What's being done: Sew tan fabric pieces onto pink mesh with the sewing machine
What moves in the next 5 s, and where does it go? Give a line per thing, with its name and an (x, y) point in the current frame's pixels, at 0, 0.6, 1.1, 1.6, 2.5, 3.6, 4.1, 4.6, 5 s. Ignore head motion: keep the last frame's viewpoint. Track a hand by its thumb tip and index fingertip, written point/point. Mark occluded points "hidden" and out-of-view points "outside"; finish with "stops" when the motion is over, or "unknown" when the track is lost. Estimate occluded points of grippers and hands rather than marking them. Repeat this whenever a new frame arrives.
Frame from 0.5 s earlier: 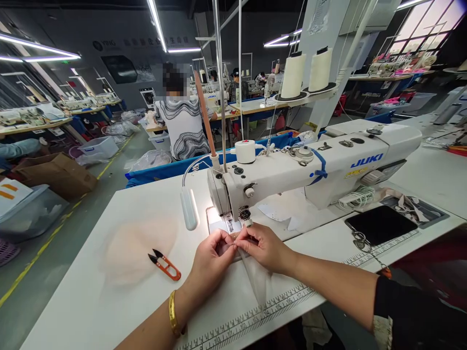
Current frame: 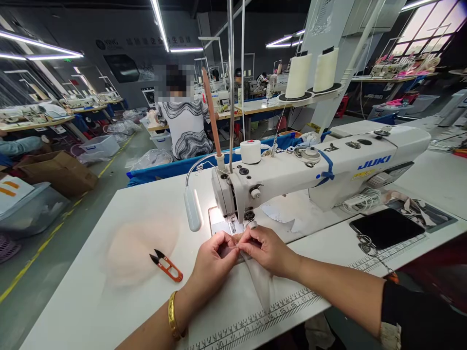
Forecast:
sheer pink mesh fabric piece: (251, 268) (250, 268) (248, 267) (247, 267) (245, 256) (244, 253) (237, 259) (246, 260) (235, 238)
grey gooseneck sewing lamp: (192, 210) (192, 210) (192, 210) (192, 210) (192, 210) (192, 210) (205, 216) stops
left hand: (242, 246)/(232, 251) (239, 245)/(234, 253) (234, 249)/(241, 250) (239, 261)/(239, 258) (235, 255)/(240, 242) (231, 247)/(238, 241) (211, 215)/(203, 224) (249, 292)/(245, 264) (227, 246)/(231, 246)
right hand: (240, 245)/(241, 250) (241, 243)/(244, 248) (241, 239)/(241, 243) (246, 242)/(237, 246) (246, 237)/(239, 239) (247, 235)/(242, 238) (249, 238)/(248, 246) (254, 264)/(255, 268) (248, 230)/(251, 238)

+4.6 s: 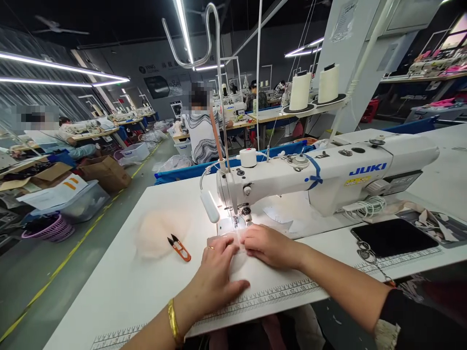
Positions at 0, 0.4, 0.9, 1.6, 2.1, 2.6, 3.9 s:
sheer pink mesh fabric piece: (242, 249) (234, 230) (235, 229) (240, 238) (241, 237) (237, 234) (237, 235)
left hand: (242, 275)/(240, 252) (228, 236)/(230, 236) (238, 234)/(231, 243) (231, 247)/(241, 253) (228, 243)/(239, 247) (233, 233)/(240, 240) (226, 238)/(233, 246)
right hand: (248, 253)/(249, 256) (243, 222)/(247, 230) (245, 222)/(247, 228) (251, 251)/(248, 251) (250, 244)/(247, 245) (242, 232)/(239, 235) (245, 241)/(243, 245)

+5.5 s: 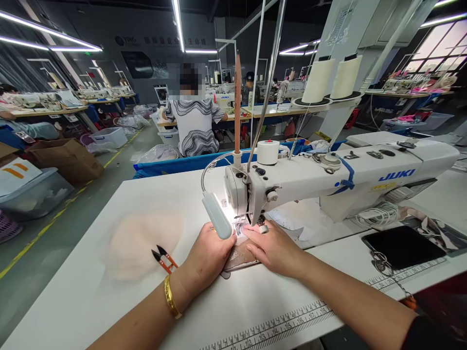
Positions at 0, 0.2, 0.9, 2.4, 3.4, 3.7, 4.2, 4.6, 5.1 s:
sheer pink mesh fabric piece: (241, 236) (239, 235) (242, 247) (243, 250) (244, 251) (244, 246) (241, 243) (240, 233) (236, 233)
left hand: (233, 240)/(238, 248) (233, 240)/(236, 239) (235, 253)/(238, 259) (228, 257)/(242, 254) (241, 264)/(248, 273) (236, 253)/(239, 265) (231, 250)/(236, 260) (233, 243)/(240, 243) (231, 245)/(229, 238)
right hand: (250, 243)/(242, 232) (250, 244)/(241, 232) (257, 252)/(248, 257) (255, 263)/(250, 259) (254, 265)/(252, 267) (253, 253)/(250, 256) (254, 250)/(246, 253) (252, 244)/(242, 240) (251, 245)/(241, 237)

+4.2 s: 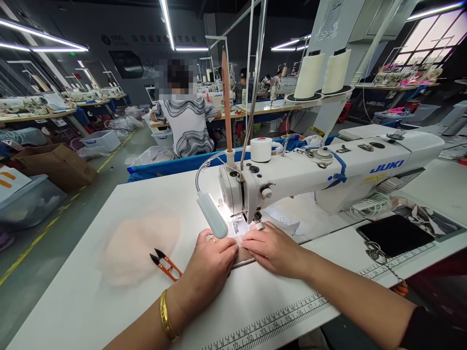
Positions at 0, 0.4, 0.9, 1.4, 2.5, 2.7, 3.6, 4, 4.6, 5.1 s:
sheer pink mesh fabric piece: (239, 241) (237, 232) (233, 232) (217, 262) (222, 274) (224, 267) (229, 259) (234, 261) stops
left hand: (230, 249)/(235, 258) (231, 241)/(238, 241) (229, 244)/(227, 237) (207, 241)/(205, 244) (219, 255)/(219, 248) (217, 251)/(218, 251) (235, 247)/(230, 255) (237, 247)/(237, 255) (238, 251)/(240, 258) (241, 253)/(232, 249)
right hand: (252, 247)/(245, 251) (250, 242)/(240, 239) (249, 243)/(238, 235) (241, 274)/(228, 276) (231, 283)/(238, 277) (240, 268)/(250, 269) (236, 261)/(241, 252) (241, 250)/(242, 251) (242, 249)/(244, 254) (241, 249)/(246, 255)

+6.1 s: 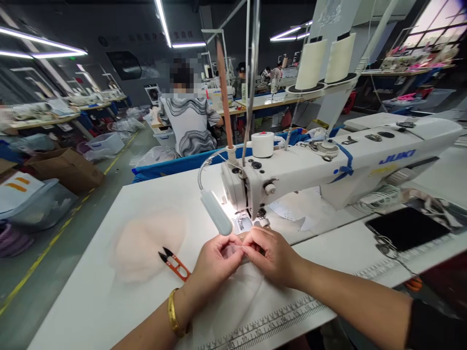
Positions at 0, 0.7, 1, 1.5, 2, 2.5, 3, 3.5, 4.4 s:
sheer pink mesh fabric piece: (239, 261) (240, 271) (246, 267) (244, 258) (244, 249) (249, 249) (248, 244) (247, 242) (242, 234)
left hand: (249, 250)/(243, 251) (248, 270)/(244, 264) (249, 266)/(240, 263) (250, 247)/(246, 253) (240, 241)/(239, 240) (244, 248)/(247, 254) (241, 242)/(246, 243) (240, 241)/(247, 241) (238, 236)/(246, 244)

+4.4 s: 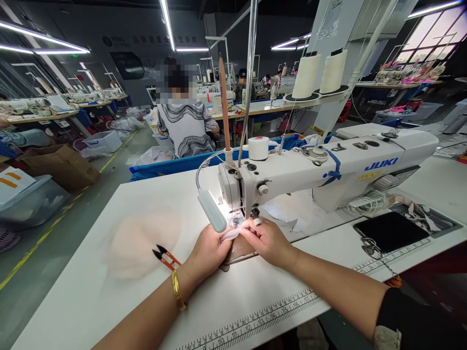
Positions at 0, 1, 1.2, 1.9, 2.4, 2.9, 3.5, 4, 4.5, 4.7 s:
sheer pink mesh fabric piece: (233, 232) (239, 239) (239, 238) (238, 233) (237, 230) (236, 230) (234, 244) (240, 239) stops
left hand: (230, 235)/(237, 242) (229, 243)/(239, 251) (229, 245)/(236, 255) (230, 239)/(239, 243) (231, 235)/(239, 237) (232, 237)/(238, 239) (224, 232)/(226, 239) (232, 245)/(239, 249) (230, 245)/(241, 245) (230, 242)/(238, 243)
right hand: (242, 228)/(241, 236) (254, 240)/(245, 247) (253, 240)/(244, 246) (252, 234)/(240, 235) (251, 231)/(241, 232) (252, 232)/(241, 231) (253, 240)/(250, 248) stops

